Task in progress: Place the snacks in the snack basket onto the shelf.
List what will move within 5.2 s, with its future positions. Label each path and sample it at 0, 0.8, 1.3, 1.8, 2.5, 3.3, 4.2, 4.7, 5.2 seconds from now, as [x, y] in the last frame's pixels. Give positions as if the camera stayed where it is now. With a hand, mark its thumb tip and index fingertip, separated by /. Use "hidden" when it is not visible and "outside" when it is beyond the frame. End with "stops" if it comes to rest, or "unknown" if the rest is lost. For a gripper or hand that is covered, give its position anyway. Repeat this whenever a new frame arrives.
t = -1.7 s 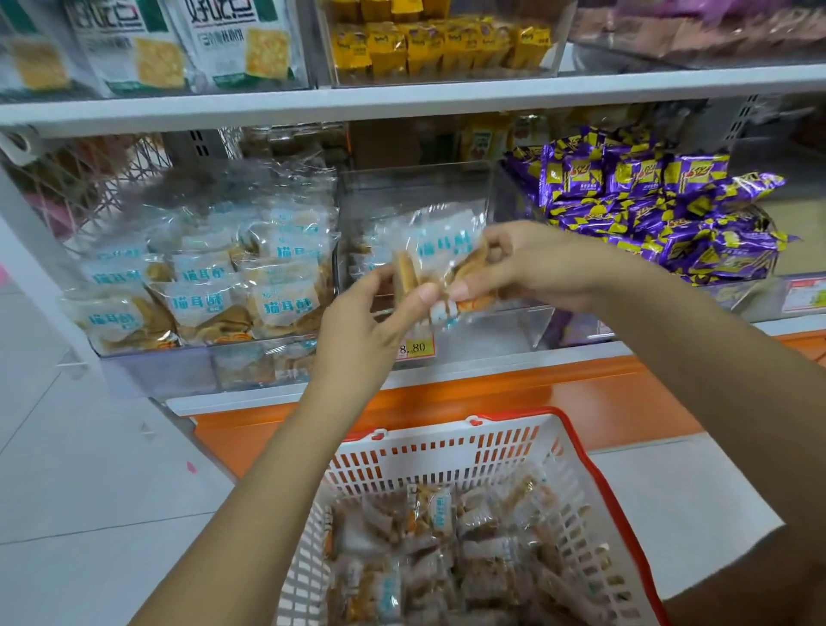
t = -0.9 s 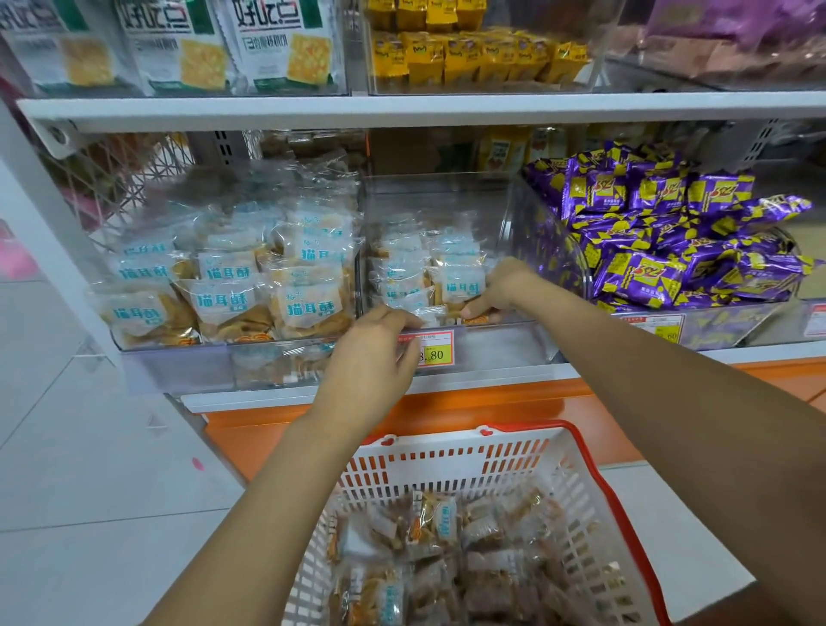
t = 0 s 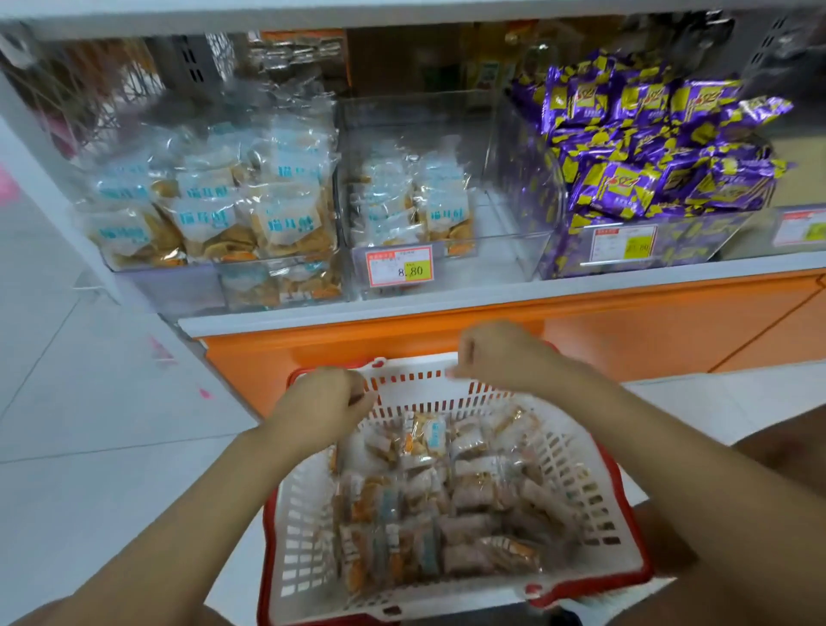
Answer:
bunch of clear cat-ear crisp packets with blue lettering: hidden hidden [466, 472] [423, 394] [419, 318] [478, 303] [475, 299] [445, 267] [457, 198]
left hand: [373, 388]/[347, 410] [330, 485]/[298, 489] [335, 483]/[305, 484] [404, 403]/[397, 450] [441, 337]/[442, 317] [470, 318]/[473, 313] [452, 288]/[470, 292] [462, 270]/[438, 247] [393, 276]/[382, 245]
right hand: [445, 373]/[471, 375] [491, 499]/[504, 506] [463, 472]/[479, 481] [426, 402]/[424, 397] [434, 358]/[473, 345] [506, 316]/[513, 315] [511, 310]/[525, 306] [444, 300]/[448, 247] [466, 219]/[469, 177]

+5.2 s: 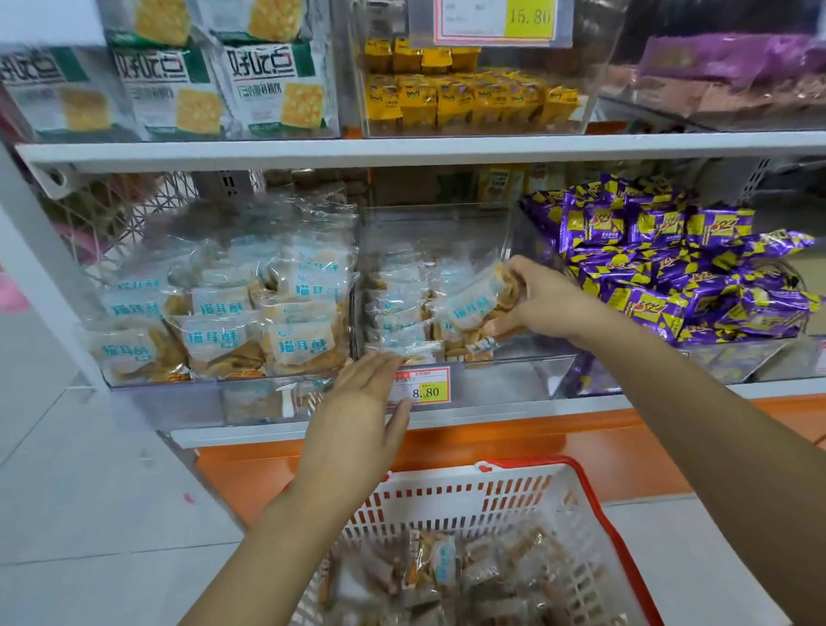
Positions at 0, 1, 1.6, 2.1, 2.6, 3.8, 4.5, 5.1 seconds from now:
bunch of clear cat-ear crisp packets with blue lettering: [475, 310] [472, 350] [483, 371] stops
clear cat-ear crisp packet with blue lettering: [431, 561] [431, 561] [431, 561] [431, 561] [438, 562] [488, 492] [506, 403] [538, 276]
clear cat-ear crisp packet with blue lettering: hidden hidden hidden hidden hidden [456, 562] [455, 391] [455, 314]
left hand: [407, 398]/[397, 361] [399, 412]/[406, 375] [322, 617]/[337, 568] [312, 614]/[316, 578] [319, 604]/[322, 562] outside/[469, 581] [535, 426]/[507, 398] [484, 301]/[490, 311]
right hand: [486, 335]/[488, 292] [479, 328]/[493, 299] outside/[495, 617] outside/[494, 617] [449, 561]/[449, 562] [510, 498]/[522, 499] [523, 431]/[536, 385] [553, 273]/[530, 270]

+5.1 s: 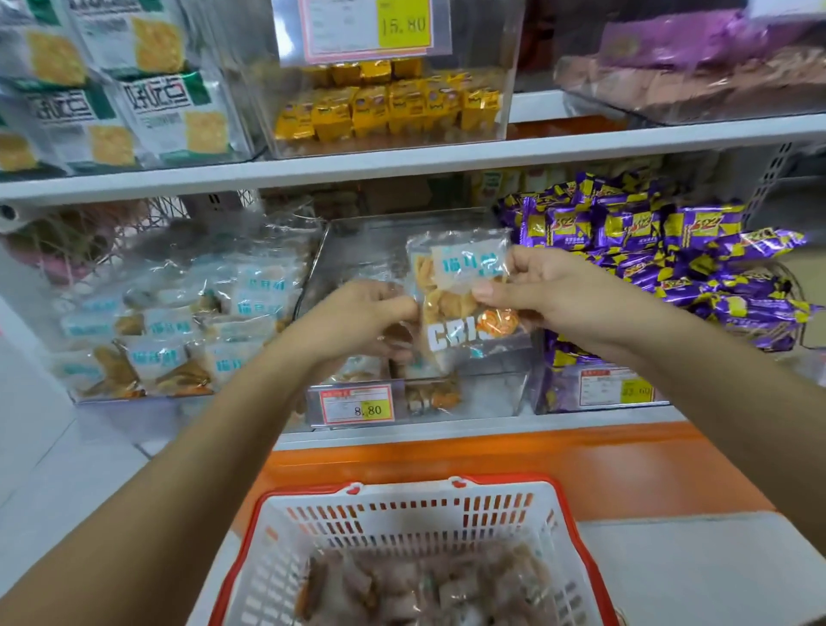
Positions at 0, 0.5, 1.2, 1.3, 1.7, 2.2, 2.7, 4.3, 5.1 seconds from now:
clear cat-ear crisp packet with blue lettering: [462, 292] [497, 281] [537, 287] [537, 294] [554, 297] [530, 263] hidden [455, 269] [466, 275]
clear cat-ear crisp packet with blue lettering: [400, 329] [433, 360] [440, 361] [436, 358] [432, 367] [426, 357] stops
left hand: [421, 317]/[427, 327] [413, 364]/[436, 343] [412, 354]/[418, 356] [399, 349]/[413, 357] [399, 372]/[402, 375] [458, 283]/[453, 275] [440, 286]/[438, 283] [447, 293]/[429, 297] [455, 258]/[455, 258]
right hand: [468, 290]/[466, 283] [491, 274]/[506, 278] [541, 279]/[552, 285] [543, 288]/[558, 284] [557, 296]/[586, 292] [534, 274]/[546, 201] [478, 230]/[486, 209] [455, 266]/[448, 263] [461, 291]/[452, 282]

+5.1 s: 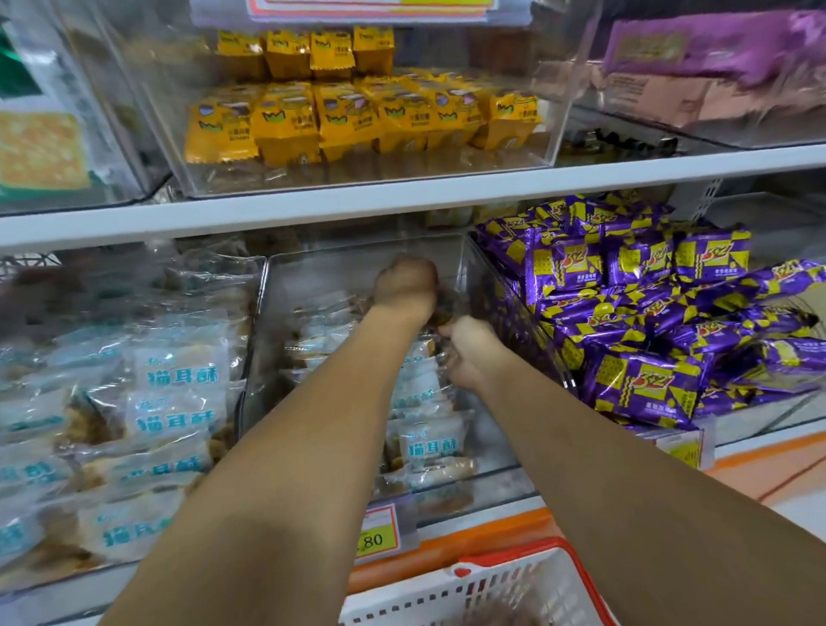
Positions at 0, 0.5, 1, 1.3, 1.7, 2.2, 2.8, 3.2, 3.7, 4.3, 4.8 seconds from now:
bunch of clear cat-ear crisp packets with blue lettering: hidden hidden hidden hidden hidden outside outside outside outside [509, 475] [445, 324]
left hand: [429, 292]/[427, 291] [433, 291]/[411, 291] [415, 329]/[378, 378] [402, 572]/outside outside outside outside outside outside [455, 596]/[401, 468] [385, 536]/[363, 465]
right hand: [443, 334]/[433, 326] [442, 322]/[429, 325] [467, 340]/[471, 333] [442, 595]/[478, 604] outside outside outside outside outside/[450, 594] [486, 561]/[500, 421] [440, 289]/[436, 276]

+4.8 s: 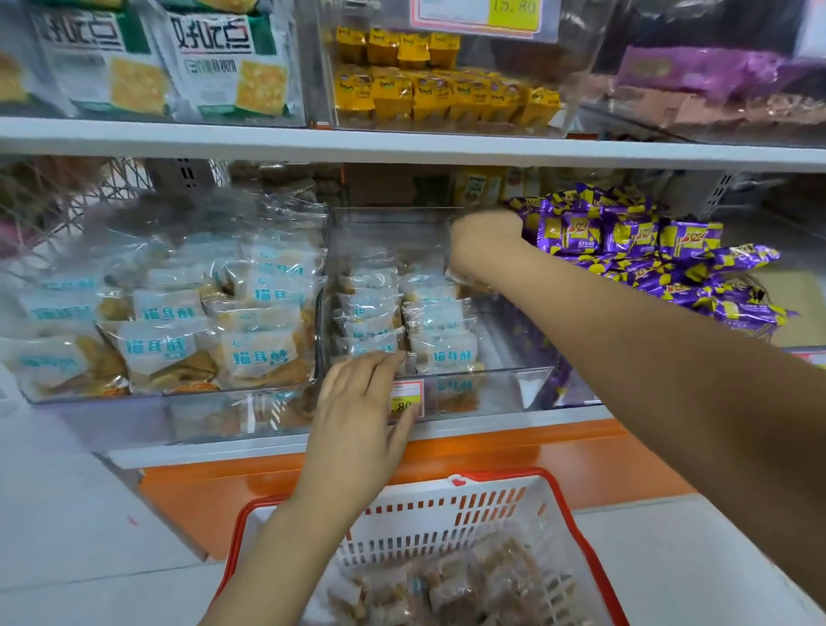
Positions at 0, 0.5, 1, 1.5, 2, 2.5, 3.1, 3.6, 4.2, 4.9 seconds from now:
bunch of clear cat-ear crisp packets with blue lettering: hidden hidden hidden hidden hidden hidden hidden outside [396, 537] [418, 531]
left hand: [414, 398]/[399, 356] [407, 404]/[396, 358] [409, 399]/[400, 358] [408, 398]/[402, 357] [409, 399]/[401, 356] [373, 468]/[368, 474] outside outside [324, 552]/[331, 534] [355, 551]/[353, 559]
right hand: [468, 242]/[464, 235] [465, 277]/[464, 256] [476, 274]/[447, 251] [473, 285]/[469, 250] [475, 281]/[476, 280] [480, 313]/[496, 341] outside outside [405, 539]/[409, 516] [447, 505]/[422, 512]

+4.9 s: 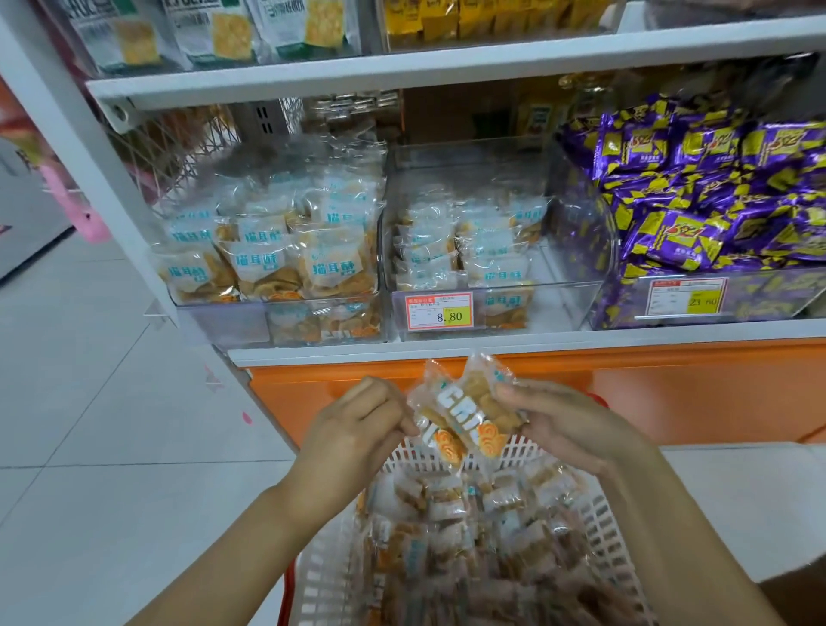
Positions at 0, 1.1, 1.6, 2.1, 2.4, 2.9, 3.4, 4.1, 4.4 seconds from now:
bunch of clear cat-ear crisp packets with blue lettering: [465, 410] [472, 289] [547, 194] [532, 214] [532, 225] [523, 239] stops
left hand: [413, 421]/[412, 426] [475, 335]/[448, 265] [444, 320]/[442, 268] [435, 331]/[440, 282] [436, 333]/[440, 280] [434, 332]/[439, 279] [437, 327]/[442, 269] [438, 322]/[444, 257] [440, 322]/[446, 258]
right hand: [490, 388]/[470, 401] [475, 327]/[478, 272] [524, 201]/[541, 190] [535, 232]/[537, 204] [540, 240]/[520, 209] [539, 255]/[510, 210] [563, 228]/[537, 218] [535, 243]/[527, 199] [542, 251]/[516, 201]

